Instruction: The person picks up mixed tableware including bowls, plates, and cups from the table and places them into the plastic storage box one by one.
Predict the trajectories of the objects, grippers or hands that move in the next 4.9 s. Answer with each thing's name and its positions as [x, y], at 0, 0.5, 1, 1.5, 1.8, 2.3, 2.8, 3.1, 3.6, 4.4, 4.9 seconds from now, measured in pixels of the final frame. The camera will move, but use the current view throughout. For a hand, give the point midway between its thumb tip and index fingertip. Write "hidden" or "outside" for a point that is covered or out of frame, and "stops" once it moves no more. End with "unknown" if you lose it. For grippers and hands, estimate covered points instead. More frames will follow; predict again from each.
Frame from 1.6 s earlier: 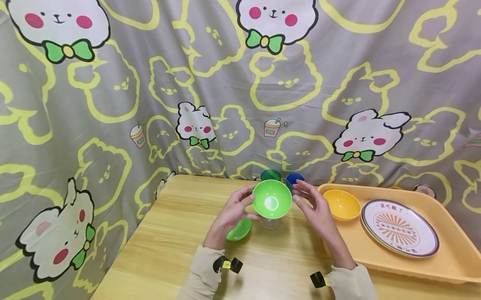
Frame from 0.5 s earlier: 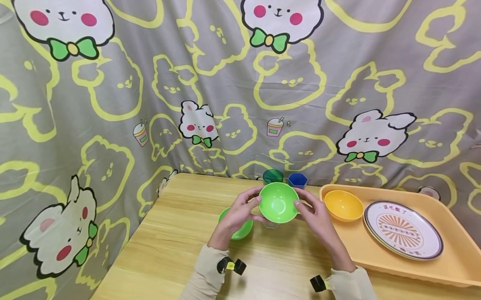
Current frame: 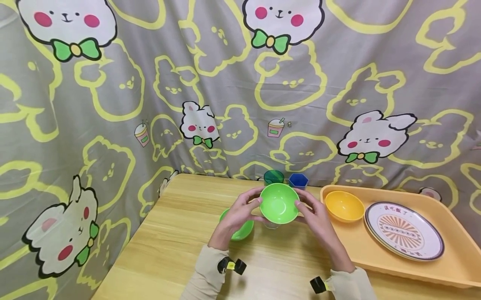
green plastic bowl: [280, 203] [288, 203] [303, 201] [318, 197] [328, 196] [340, 194] [344, 196] [345, 198] [345, 200] [346, 202] [348, 205]
green plastic bowl: [240, 228] [240, 228] [240, 228] [240, 228] [240, 228] [240, 228] [240, 228] [240, 228] [238, 226] [236, 225] [234, 219]
left hand: [266, 194] [268, 196] [260, 197] [255, 198] [250, 201] [242, 204] [235, 209] [232, 211] [232, 214] [229, 212] [224, 206]
right hand: [295, 196] [303, 195] [318, 191] [333, 187] [344, 185] [356, 184] [361, 187] [362, 188] [362, 191] [364, 196] [365, 196]

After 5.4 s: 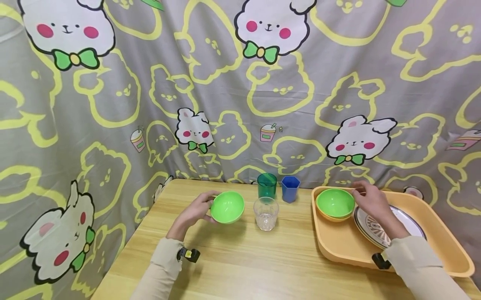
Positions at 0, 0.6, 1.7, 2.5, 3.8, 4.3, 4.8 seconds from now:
green plastic bowl: [227, 208] [233, 195] [251, 192] [263, 196] [280, 201] [284, 202] [290, 202]
left hand: [219, 200] [222, 188] [240, 186] [251, 188] [268, 191] [271, 192] [273, 193]
right hand: [354, 188] [348, 183] [316, 186] [298, 191] [295, 192] [299, 192] [304, 192]

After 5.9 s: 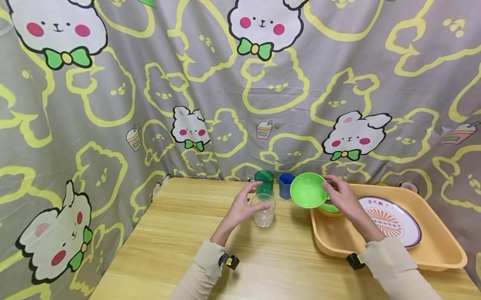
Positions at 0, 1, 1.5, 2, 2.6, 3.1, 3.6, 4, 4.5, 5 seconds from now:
green plastic bowl: [309, 190] [324, 187] [329, 186] [329, 188] [328, 193] [326, 195] [329, 193] stops
clear plastic cup: [264, 211] [263, 210] [262, 210] [262, 210] [262, 209] [263, 209] [264, 210] [263, 209] [264, 204] [268, 201]
left hand: [267, 195] [263, 204] [261, 206] [261, 207] [261, 207] [263, 207] [263, 208] [262, 206] [263, 200] [267, 196]
right hand: [324, 179] [340, 175] [345, 173] [347, 175] [346, 181] [349, 190] [349, 186] [347, 181] [339, 178] [327, 180]

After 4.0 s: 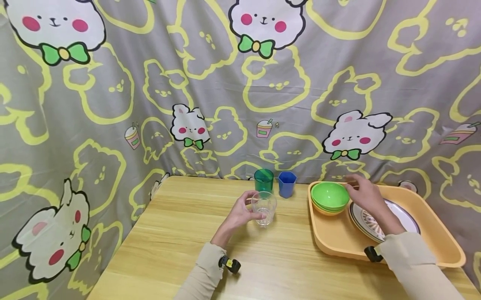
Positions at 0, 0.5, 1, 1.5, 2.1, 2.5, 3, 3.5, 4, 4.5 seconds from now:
clear plastic cup: [264, 208] [265, 204] [269, 200] [275, 197] [282, 197] [289, 197] [295, 198] [295, 202] [298, 205] [316, 205]
left hand: [262, 205] [263, 200] [267, 195] [272, 192] [280, 191] [286, 191] [292, 193] [293, 197] [295, 200] [286, 194]
right hand: [348, 181] [340, 177] [328, 179] [318, 182] [307, 189] [303, 193] [304, 195] [303, 199] [305, 202] [322, 201]

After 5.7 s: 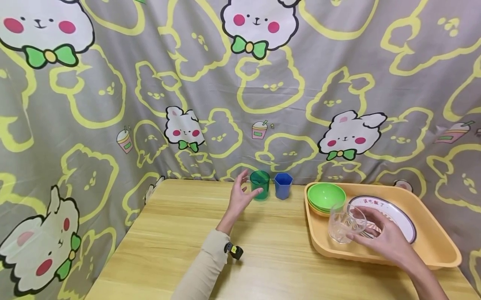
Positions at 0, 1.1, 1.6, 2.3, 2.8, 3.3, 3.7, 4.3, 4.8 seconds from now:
clear plastic cup: [346, 223] [335, 230] [333, 227] [334, 228] [336, 229] [330, 233] stops
left hand: [255, 180] [257, 181] [258, 180] [259, 181] [259, 185] [258, 188] [256, 187] [254, 187] [260, 188]
right hand: [354, 222] [342, 229] [340, 229] [339, 231] [339, 230] [340, 227] [345, 218] [340, 198] [318, 194]

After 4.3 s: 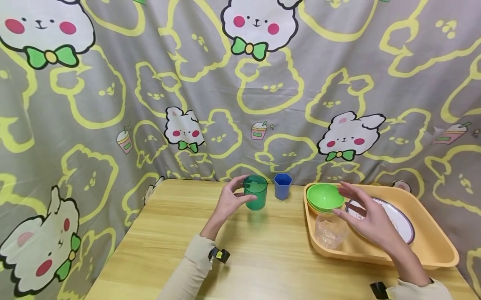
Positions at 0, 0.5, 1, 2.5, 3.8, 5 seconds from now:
translucent dark green cup: [256, 193] [262, 194] [271, 199] [286, 207] [315, 204] [338, 214]
left hand: [254, 187] [259, 188] [267, 193] [283, 201] [282, 189] [278, 183]
right hand: [339, 198] [318, 195] [299, 196] [292, 203] [320, 204] [346, 213]

